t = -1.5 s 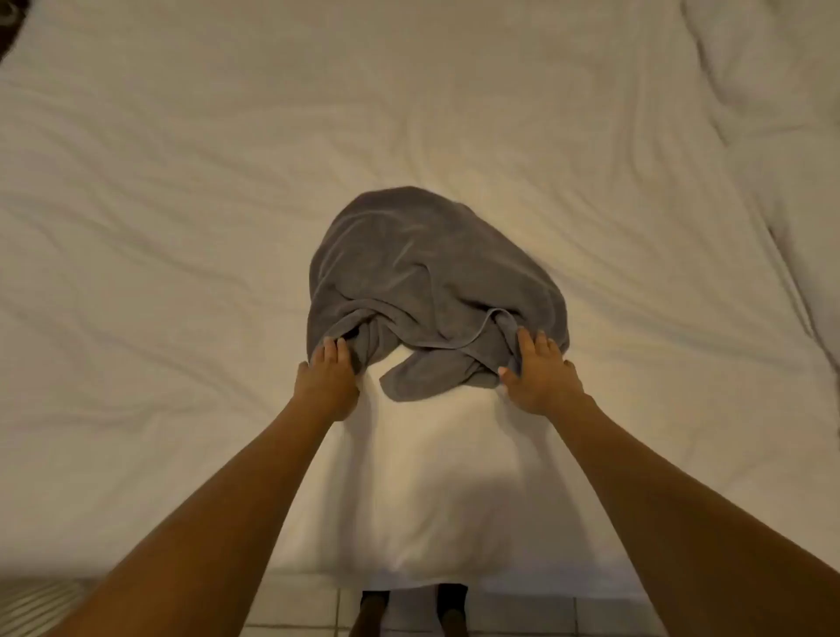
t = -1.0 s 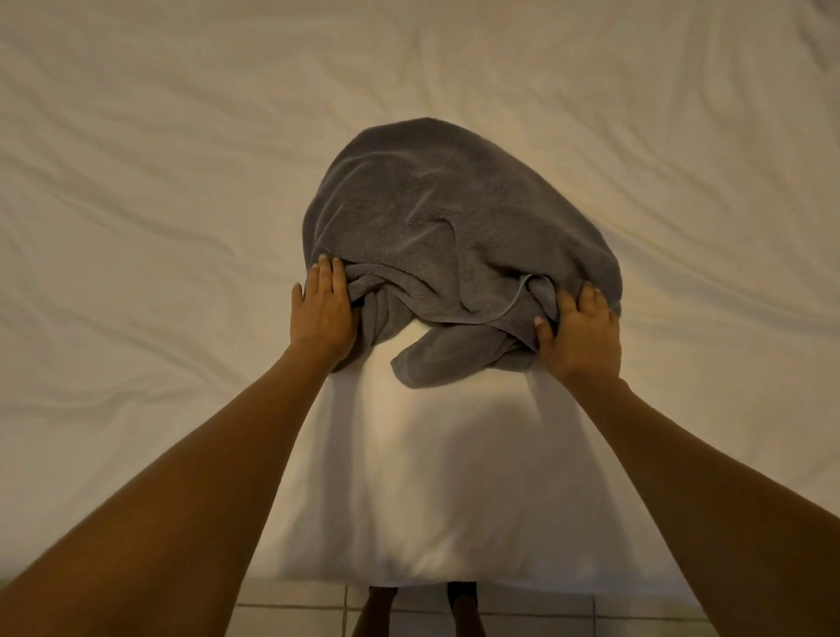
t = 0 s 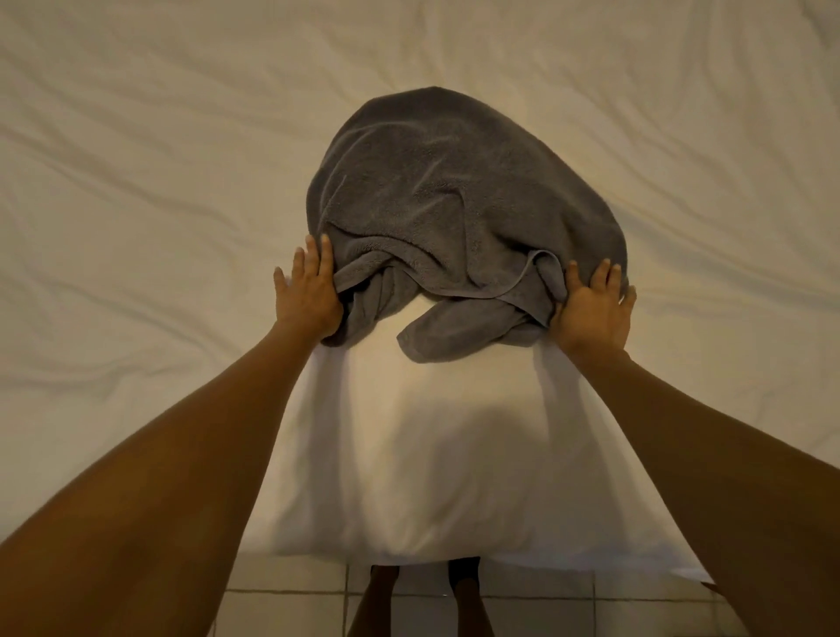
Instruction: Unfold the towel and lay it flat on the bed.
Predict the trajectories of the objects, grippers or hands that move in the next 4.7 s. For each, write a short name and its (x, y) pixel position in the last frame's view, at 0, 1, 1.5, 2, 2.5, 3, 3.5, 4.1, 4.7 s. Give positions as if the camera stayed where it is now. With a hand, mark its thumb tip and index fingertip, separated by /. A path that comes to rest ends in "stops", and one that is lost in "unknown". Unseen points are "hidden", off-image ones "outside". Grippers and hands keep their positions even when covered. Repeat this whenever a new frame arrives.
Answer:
gray towel: (462, 214) (574, 97) hidden (713, 267) (722, 286) (515, 274) (490, 286) (490, 286) (496, 276)

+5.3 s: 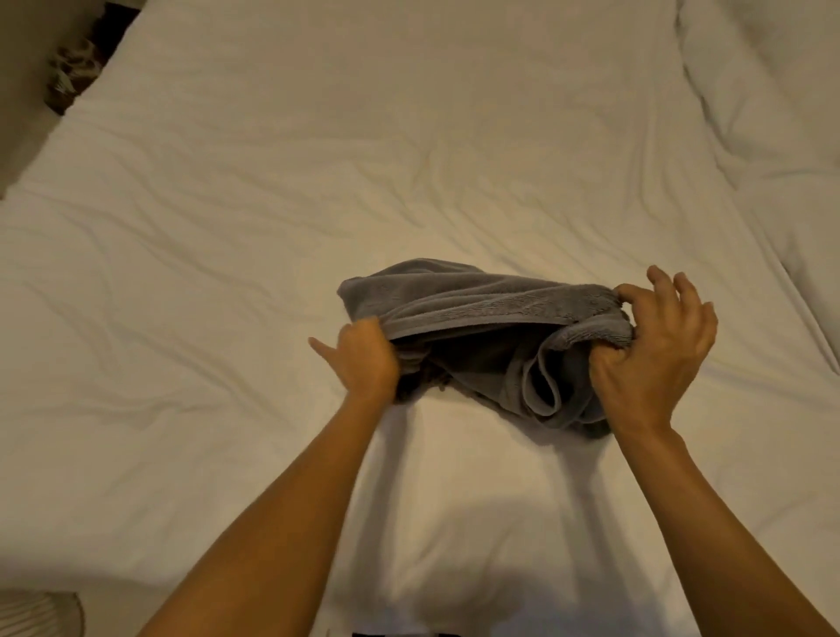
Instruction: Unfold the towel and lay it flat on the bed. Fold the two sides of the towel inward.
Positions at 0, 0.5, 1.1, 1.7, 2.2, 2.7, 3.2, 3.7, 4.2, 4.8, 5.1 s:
gray towel: (483, 335) (476, 341) (476, 344) (472, 349) (502, 328) outside (512, 122) (471, 280) (468, 271) (456, 278) (456, 278)
left hand: (376, 324)/(384, 333) (430, 372)/(421, 350) (384, 361)/(370, 315) (307, 358)/(314, 304) (349, 137)/(347, 128) unknown
right hand: (611, 334)/(614, 295) (576, 351)/(565, 316) (627, 365)/(612, 320) (659, 438)/(625, 387) (680, 176)/(670, 171) unknown

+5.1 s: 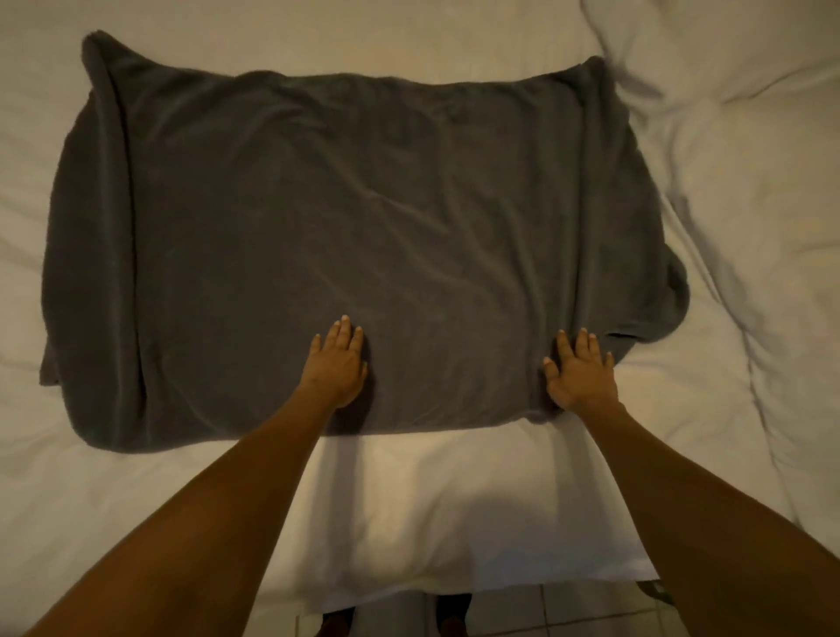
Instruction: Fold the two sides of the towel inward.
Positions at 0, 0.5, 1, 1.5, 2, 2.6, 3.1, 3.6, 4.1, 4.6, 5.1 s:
gray towel: (357, 252) (357, 252) (378, 257) (405, 255) (417, 245) (458, 249) (429, 247) (389, 243) stops
left hand: (365, 356)/(356, 322) (549, 313)/(535, 279) (595, 309)/(575, 271) (640, 265)/(636, 225) (685, 247)/(686, 241) (720, 248)/(733, 208) (691, 300)/(687, 266) (555, 301)/(543, 262) (367, 331)/(341, 304) (122, 349)/(106, 322) (78, 375)/(72, 332)
right hand: (546, 357)/(563, 329) (668, 306)/(687, 294) (671, 282)/(675, 273) (728, 289)/(737, 291) (723, 335)/(731, 345) (807, 325)/(809, 350) (745, 337)/(775, 291) (653, 326)/(658, 298) (542, 348)/(544, 328) (304, 350)/(317, 316) (153, 404)/(183, 358)

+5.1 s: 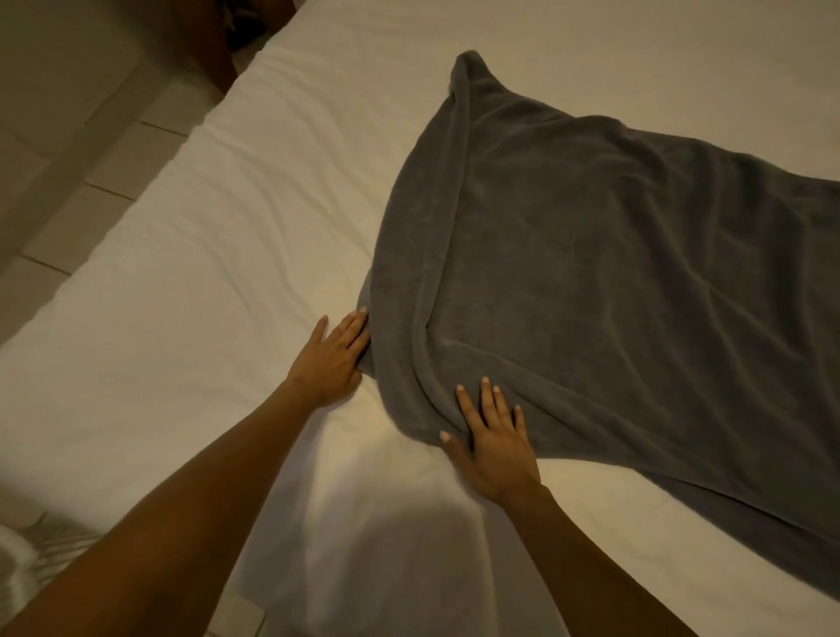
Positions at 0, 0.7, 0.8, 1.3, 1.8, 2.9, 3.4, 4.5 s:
gray towel: (650, 309) (628, 327) (621, 332) (609, 325) (593, 326) (647, 372) (658, 384) (702, 388)
left hand: (367, 362)/(375, 318) (259, 352)/(288, 318) (232, 354)/(260, 316) (219, 397)/(228, 373) (255, 242)/(276, 211) (422, 175)/(435, 132) (441, 164)/(459, 126) (633, 127)/(656, 67)
right hand: (445, 431)/(463, 386) (436, 446)/(447, 408) (421, 443)/(435, 408) (376, 434)/(423, 410) (282, 310)/(321, 284) (436, 297)/(473, 293) (443, 298)/(475, 302) (679, 405)/(754, 383)

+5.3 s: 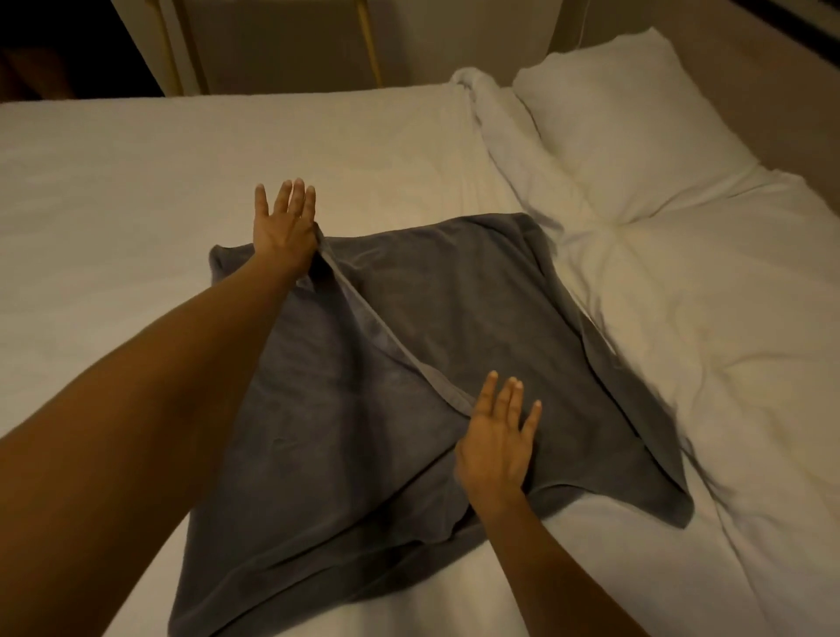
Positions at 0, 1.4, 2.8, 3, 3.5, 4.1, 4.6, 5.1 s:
gray towel: (427, 407) (501, 358) (464, 370) (470, 372) (479, 378) (484, 389) (487, 385) (436, 453)
left hand: (312, 229)/(309, 184) (553, 226)/(550, 189) (462, 477)/(436, 440) (449, 536)/(417, 483) (464, 556)/(434, 498) (425, 564)/(409, 514) (368, 544)/(358, 503) (226, 610)/(233, 555)
right hand: (462, 415)/(503, 364) (672, 384)/(714, 344) (617, 501)/(616, 458) (644, 506)/(618, 451) (630, 476)/(614, 439) (668, 500)/(647, 464) (694, 516)/(666, 470) (644, 620)/(614, 551)

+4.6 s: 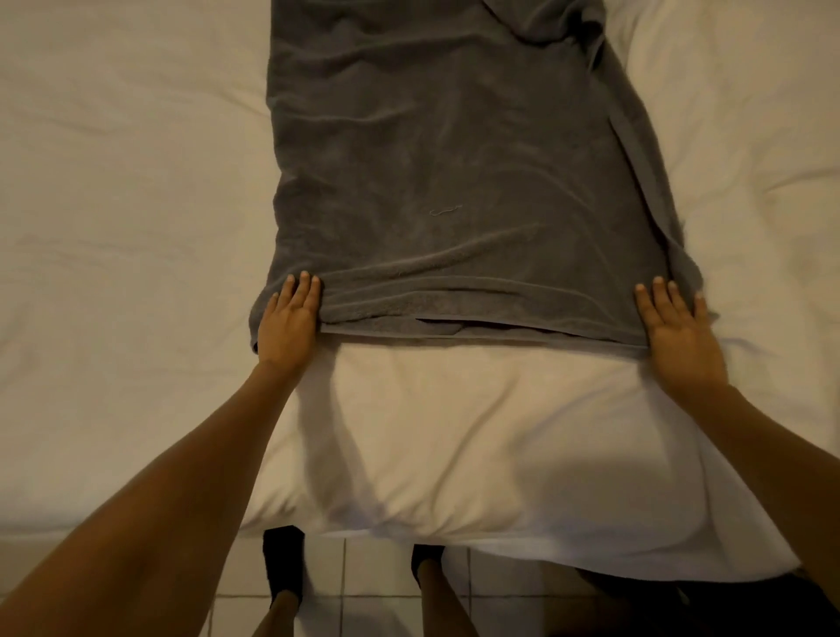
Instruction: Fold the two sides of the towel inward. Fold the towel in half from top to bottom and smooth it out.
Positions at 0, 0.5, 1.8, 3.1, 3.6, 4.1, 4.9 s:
gray towel: (466, 158) (384, 205) (236, 317) outside hidden outside (207, 251)
left hand: (317, 309)/(312, 271) (168, 327)/(173, 281) (20, 433)/(19, 379) outside unknown
right hand: (662, 332)/(650, 291) (570, 406)/(561, 344) (462, 549)/(464, 467) outside unknown

